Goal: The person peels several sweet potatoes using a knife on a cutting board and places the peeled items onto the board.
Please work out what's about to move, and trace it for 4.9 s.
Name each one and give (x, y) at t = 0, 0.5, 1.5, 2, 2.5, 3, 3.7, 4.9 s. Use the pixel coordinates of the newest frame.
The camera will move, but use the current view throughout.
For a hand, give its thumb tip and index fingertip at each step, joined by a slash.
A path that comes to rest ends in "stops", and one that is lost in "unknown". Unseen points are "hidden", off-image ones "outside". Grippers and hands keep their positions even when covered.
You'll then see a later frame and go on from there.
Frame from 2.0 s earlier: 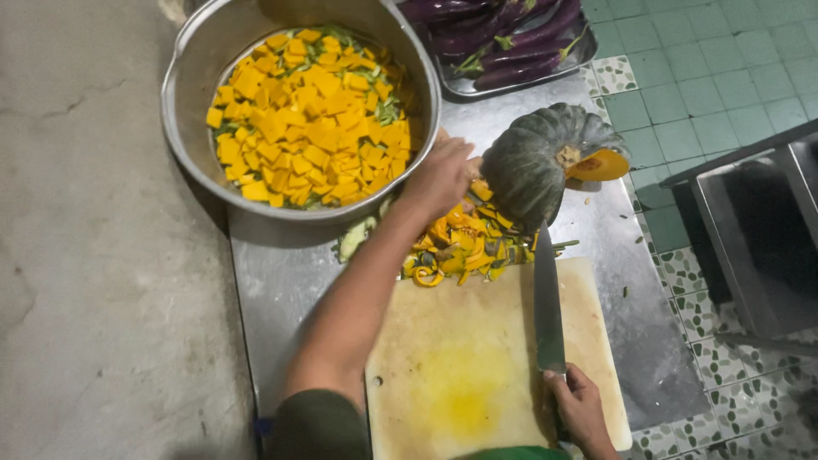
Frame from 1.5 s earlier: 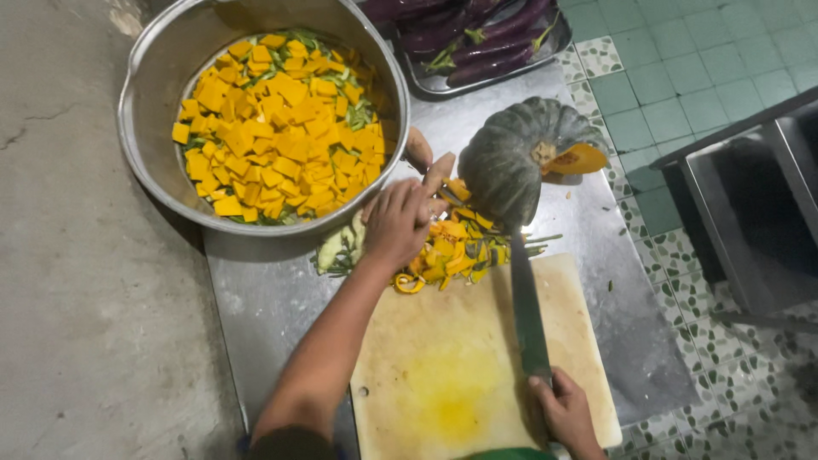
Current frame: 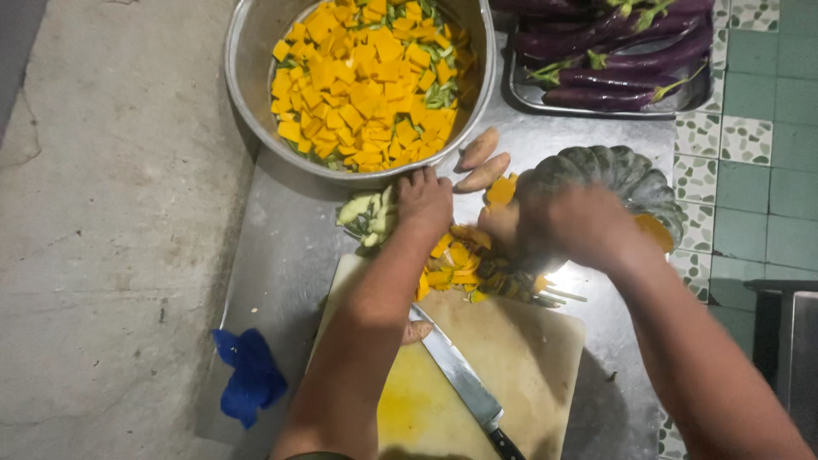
large kitchen knife: (464, 381) (464, 381) (464, 381) (464, 381) (464, 381) (464, 381) (467, 416) outside
plump sweet potato: hidden (436, 202) (389, 269) (369, 298) (360, 308) (362, 312) hidden (429, 455)
tapered sweet potato: (498, 224) (461, 329) stops
pink-tipped sweet potato: hidden hidden (510, 226) (413, 300) (426, 292) stops
small brown sweet potato: (478, 148) (478, 148) (478, 148) (478, 148) hidden hidden (454, 312) (473, 375)
slender tan sweet potato: (483, 174) (483, 174) (483, 174) (483, 174) (490, 156) (497, 139) (447, 328) (465, 390)
left hand: (441, 207)/(439, 182) (437, 225)/(432, 182) (434, 237)/(425, 200) (384, 320)/(371, 281) (413, 342)/(383, 296) (415, 341)/(384, 303) (395, 341)/(376, 306) outside/(416, 425)
right hand: (513, 234)/(545, 221) (487, 277)/(481, 273) (520, 195)/(520, 196) (397, 328)/(404, 290) (494, 178)/(473, 155) (499, 150)/(513, 107) (482, 368)/(500, 335) outside

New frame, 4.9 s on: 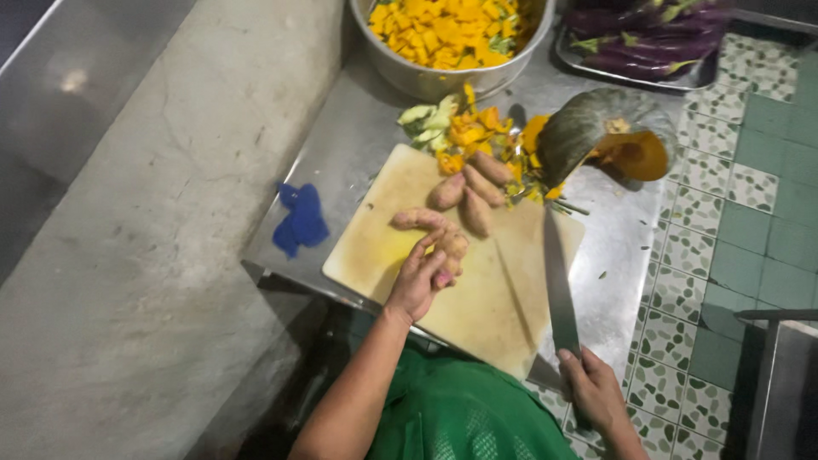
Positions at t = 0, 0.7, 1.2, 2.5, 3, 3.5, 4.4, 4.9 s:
large kitchen knife: (561, 313) (546, 326) (528, 327) (473, 269) (482, 259) (466, 254) (465, 223) (465, 250)
plump sweet potato: (450, 253) (500, 263) (493, 266) (444, 218) (461, 232) (455, 231) (467, 257) (448, 219)
left hand: (442, 259)/(443, 234) (498, 281)/(495, 252) (494, 282)/(489, 257) (422, 194)/(441, 208) (440, 207)/(465, 218) (441, 213)/(457, 230) (467, 236)/(471, 246) (428, 188)/(452, 196)
right hand: (562, 353)/(558, 364) (544, 390)/(562, 347) (536, 399)/(545, 353) (498, 325)/(510, 297) (506, 311)/(514, 287) (496, 305)/(504, 281) (489, 272)/(495, 253) (495, 304)/(505, 279)

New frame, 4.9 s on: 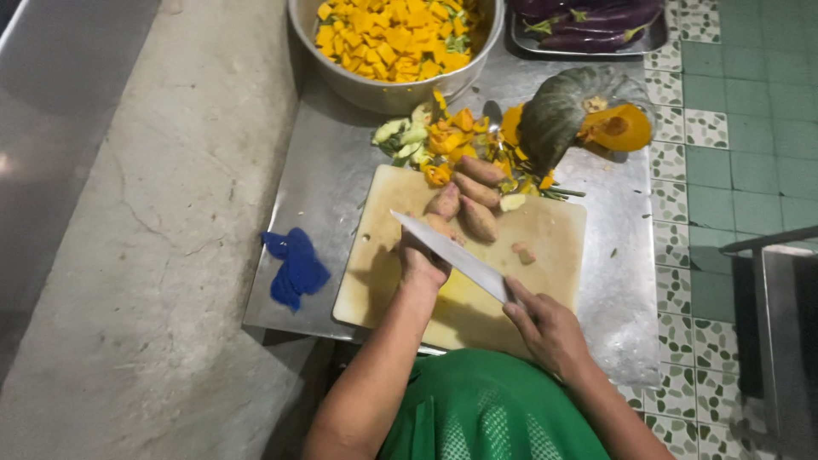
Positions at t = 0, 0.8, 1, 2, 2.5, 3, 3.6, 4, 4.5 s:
large kitchen knife: (470, 266) (468, 230) (464, 266) (474, 259) (496, 239) (471, 278) (466, 264) (465, 263) (479, 247)
plump sweet potato: (437, 233) (473, 270) (445, 235) (461, 249) (450, 247) (438, 236) (454, 250) (449, 234) (460, 245)
left hand: (408, 205)/(436, 208) (451, 234)/(473, 230) (419, 206)/(461, 185) (440, 228)/(451, 226) (434, 217)/(455, 209) (413, 213)/(434, 222) (437, 230)/(450, 238) (425, 223)/(442, 216) (438, 221)/(459, 205)
right hand: (509, 310)/(511, 280) (505, 277)/(504, 256) (513, 314)/(514, 284) (516, 311)/(516, 282) (526, 287)/(525, 263) (519, 322)/(520, 290) (510, 308)/(511, 279) (511, 308)/(512, 278) (515, 296)/(516, 267)

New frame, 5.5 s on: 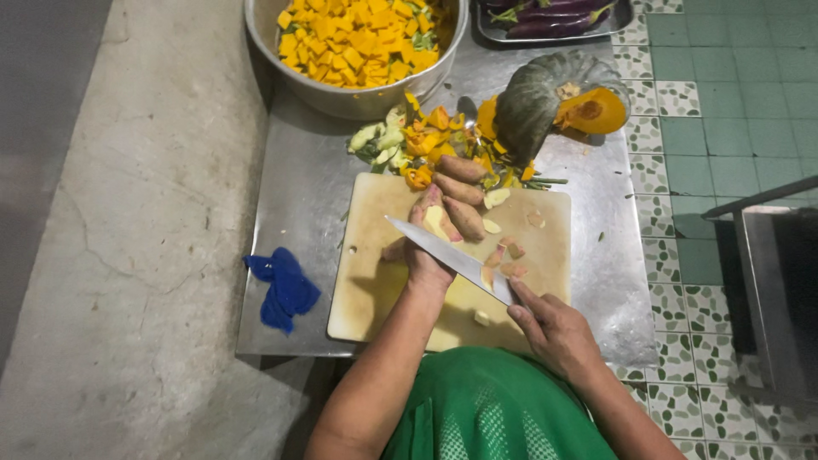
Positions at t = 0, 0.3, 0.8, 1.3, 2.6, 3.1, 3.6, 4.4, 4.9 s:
large kitchen knife: (467, 266) (464, 259) (477, 239) (463, 266) (463, 254) (455, 250) (467, 217) (447, 253) (451, 241)
plump sweet potato: (438, 225) (450, 231) (455, 238) (441, 230) (430, 223) (456, 244) (452, 248) (440, 235) (468, 257)
left hand: (420, 201)/(443, 186) (428, 206)/(448, 197) (434, 197)/(450, 199) (426, 190)/(440, 196) (405, 205)/(438, 185) (442, 225)/(450, 222) (429, 223)/(457, 221) (417, 212)/(439, 193) (449, 231)/(466, 237)
right hand: (514, 311)/(514, 281) (508, 305)/(509, 275) (519, 287)/(518, 261) (514, 307)/(511, 277) (506, 298)/(505, 269) (496, 291)/(496, 260) (503, 257)/(495, 239) (492, 291)/(491, 261) (497, 283)/(495, 256)

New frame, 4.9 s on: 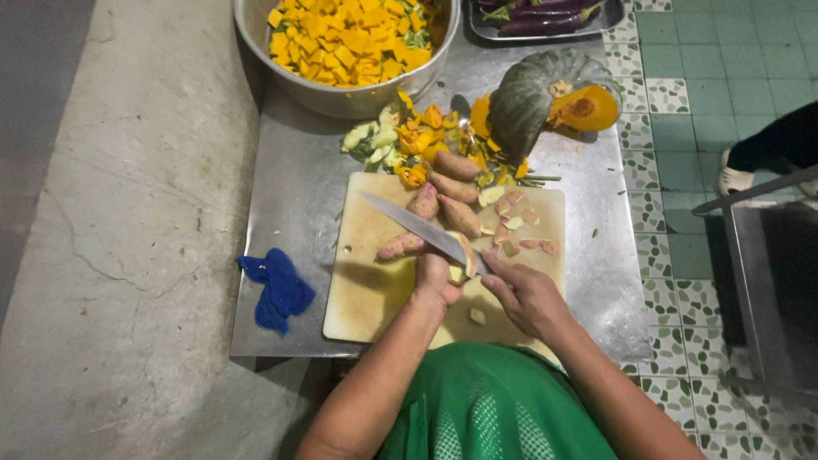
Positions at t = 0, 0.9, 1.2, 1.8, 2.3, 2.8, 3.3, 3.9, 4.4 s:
large kitchen knife: (441, 240) (450, 257) (442, 256) (459, 242) (466, 240) (515, 282) (516, 324) (479, 294) (475, 293)
long thin sweet potato: (403, 245) (403, 245) (403, 245) (403, 245) (403, 245) (403, 245) (388, 245) (414, 291) (436, 312)
plump sweet potato: (459, 256) (418, 252) (424, 256) (423, 256) (429, 279) (327, 238) (317, 252) stops
left hand: (440, 229)/(456, 235) (408, 233)/(416, 233) (425, 234)/(423, 240) (404, 233)/(424, 234) (413, 262)/(427, 265) (340, 237)/(323, 219) (411, 266)/(405, 253) (417, 293)/(405, 282) (420, 296)/(408, 285)
right hand: (488, 281)/(485, 254) (494, 293)/(491, 266) (489, 293)/(485, 266) (494, 281)/(490, 259) (482, 266)/(477, 251) (527, 325)/(523, 343) (555, 358)/(556, 347) (549, 341)/(508, 303) (529, 326)/(490, 294)

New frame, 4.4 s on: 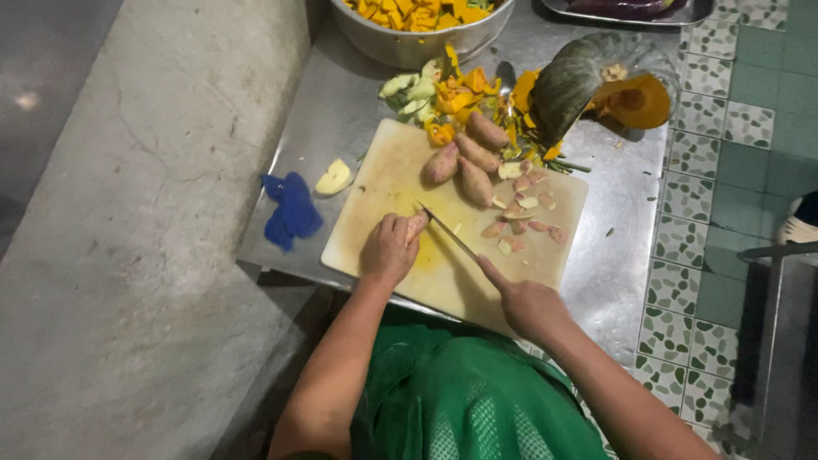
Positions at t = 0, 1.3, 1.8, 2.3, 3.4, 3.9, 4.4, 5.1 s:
large kitchen knife: (468, 252) (460, 236) (458, 229) (456, 240) (433, 209) (481, 199) (440, 225) (436, 223)
long thin sweet potato: (409, 230) (370, 185) (367, 165) (392, 166) (435, 207) (420, 201) (392, 169) (412, 183)
left hand: (416, 239)/(406, 225) (405, 218)/(387, 201) (351, 165)/(385, 168) (362, 168)/(392, 186) (434, 204)/(445, 212) (411, 192)/(436, 199) (368, 173)/(396, 176) (402, 182)/(421, 187)
right hand: (511, 298)/(482, 257) (482, 281)/(480, 241) (491, 275)/(492, 252) (495, 287)/(496, 262) (475, 256)/(474, 231) (495, 232)/(494, 252) (480, 268)/(482, 244) (480, 265)/(479, 240)

